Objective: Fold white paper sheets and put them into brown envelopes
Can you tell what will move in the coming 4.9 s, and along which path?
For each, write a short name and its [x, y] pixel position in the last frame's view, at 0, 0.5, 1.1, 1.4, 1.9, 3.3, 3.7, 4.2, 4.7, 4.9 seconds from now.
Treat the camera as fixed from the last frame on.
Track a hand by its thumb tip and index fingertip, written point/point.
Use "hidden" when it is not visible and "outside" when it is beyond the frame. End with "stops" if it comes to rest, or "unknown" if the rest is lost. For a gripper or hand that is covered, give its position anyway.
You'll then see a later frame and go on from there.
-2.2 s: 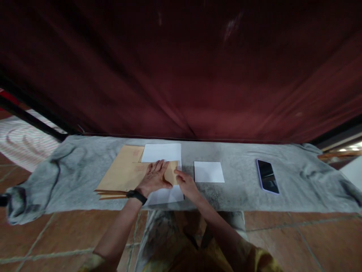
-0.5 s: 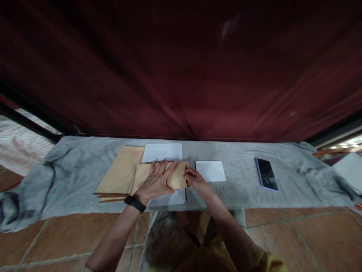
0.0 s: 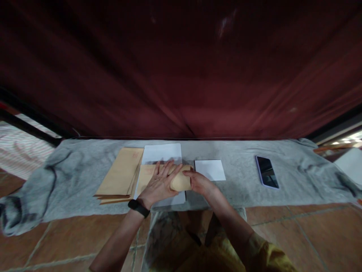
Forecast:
brown envelope: [164, 178] [166, 178] [169, 180] [168, 179] [167, 180] [167, 180] [168, 179] [172, 177] stops
small folded white paper: [210, 170] [210, 170] [210, 170] [210, 170] [207, 170] [205, 175] [204, 176] [197, 176] [193, 174] [193, 174]
left hand: [175, 190]/[182, 166] [173, 189]/[179, 165] [173, 190]/[178, 164] [172, 189]/[176, 163] [173, 188]/[175, 163] [173, 189]/[177, 164] [174, 189]/[179, 165] [177, 190]/[182, 164] stops
right hand: [181, 171]/[179, 173] [191, 181]/[187, 177] [194, 173]/[193, 171] [214, 170]/[212, 167] [218, 171]/[224, 166] [218, 177]/[215, 177] [216, 178]/[215, 179] [204, 179]/[202, 181] [195, 179]/[192, 183] [196, 180]/[194, 181]

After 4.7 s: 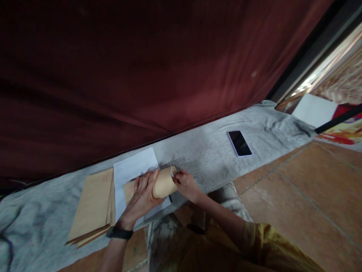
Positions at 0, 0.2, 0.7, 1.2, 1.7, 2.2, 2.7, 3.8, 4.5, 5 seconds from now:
brown envelope: [150, 187] [151, 186] [152, 185] [156, 176] [174, 155] [178, 161] [175, 161] stops
left hand: [160, 197]/[157, 171] [160, 196]/[158, 171] [161, 194]/[159, 170] [159, 187]/[160, 165] [182, 181]/[176, 174] [184, 181]/[172, 170] [176, 185]/[168, 173] [177, 188]/[180, 181] [178, 184]/[180, 181] [181, 187]/[183, 179]
right hand: [174, 179]/[173, 184] [177, 179]/[175, 181] [179, 179]/[178, 176] [179, 178]/[179, 178] [185, 171]/[187, 169] [188, 176]/[190, 174] [192, 179]/[187, 171] [191, 177]/[187, 173] [193, 174]/[189, 174] [192, 173]/[189, 172]

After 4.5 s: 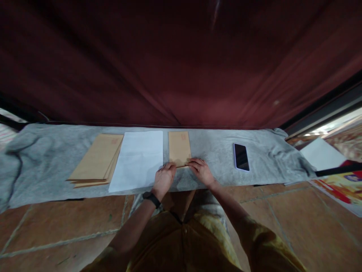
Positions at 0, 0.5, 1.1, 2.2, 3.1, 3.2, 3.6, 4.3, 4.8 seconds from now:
brown envelope: [180, 149] [179, 148] [180, 149] [180, 149] [180, 149] [180, 148] [184, 143] [192, 148] [190, 151]
left hand: [175, 170]/[177, 169] [176, 173]/[180, 168] [180, 179]/[183, 170] [180, 181]/[180, 168] [174, 167]/[171, 157] [175, 165]/[172, 156] [186, 162]/[183, 154] [189, 167]/[187, 169] [187, 166]/[183, 167]
right hand: [190, 167]/[187, 166] [190, 166]/[187, 164] [183, 176]/[179, 166] [187, 176]/[186, 166] [186, 177]/[186, 166] [186, 177]/[186, 166] [189, 169]/[187, 162] [193, 168]/[194, 175] [195, 174]/[191, 173]

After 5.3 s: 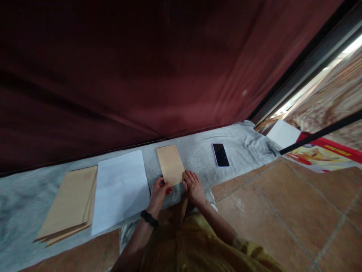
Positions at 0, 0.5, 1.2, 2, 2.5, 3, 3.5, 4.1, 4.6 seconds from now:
brown envelope: [171, 165] [183, 156] [191, 156] [193, 157] [191, 157] stops
left hand: [172, 181]/[168, 180] [184, 175]/[181, 172] [192, 172]/[189, 169] [192, 174]/[187, 167] [191, 174]/[187, 167] [189, 179]/[186, 171] [137, 208]/[127, 199] [131, 218]/[119, 208] [130, 216]/[120, 208]
right hand: [184, 183]/[183, 174] [198, 170]/[196, 169] [206, 167]/[204, 165] [208, 168]/[207, 166] [206, 169]/[205, 165] [208, 169]/[207, 165] [176, 191]/[170, 185] [154, 200]/[148, 195] [154, 199]/[149, 199]

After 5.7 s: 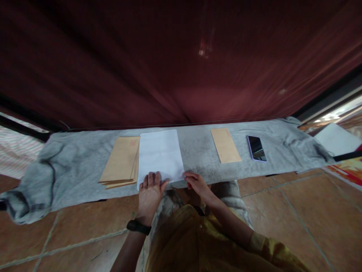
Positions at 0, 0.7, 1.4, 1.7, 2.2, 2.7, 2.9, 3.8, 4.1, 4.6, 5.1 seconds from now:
white paper sheet: [160, 157] [161, 158] [191, 168] [193, 168] [191, 140] [186, 154] [186, 161] [183, 153] stops
left hand: [166, 182]/[159, 174] [159, 184]/[163, 171] [173, 187]/[167, 175] [170, 172]/[168, 170] [168, 151]/[164, 151] [167, 166]/[170, 163] [165, 175]/[170, 168] [167, 167]/[166, 171] [167, 165]/[165, 171] [166, 166]/[164, 167] [188, 162]/[186, 152]
right hand: [186, 179]/[182, 176] [189, 169]/[185, 171] [207, 163]/[207, 162] [211, 162]/[211, 160] [217, 139]/[217, 137] [209, 159]/[207, 157] [209, 167]/[205, 164] [203, 157]/[202, 153] [202, 156]/[201, 151] stops

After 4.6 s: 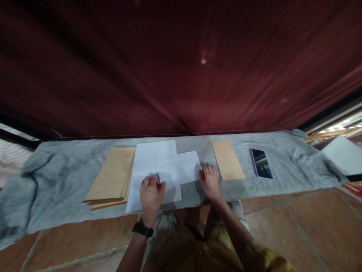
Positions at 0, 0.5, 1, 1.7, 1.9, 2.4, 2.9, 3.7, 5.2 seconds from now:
left hand: [162, 183]/[160, 184] [186, 178]/[185, 166] [182, 181]/[183, 167] [171, 175]/[166, 164] [167, 176]/[160, 165] [188, 170]/[185, 158] [185, 171]/[181, 160] [180, 174]/[179, 163] unknown
right hand: [201, 172]/[200, 166] [201, 171]/[200, 165] [177, 170]/[176, 162] [186, 171]/[186, 161] [189, 171]/[189, 160] [190, 171]/[188, 161] [189, 171]/[189, 161] [183, 172]/[181, 162] [188, 187]/[184, 177]

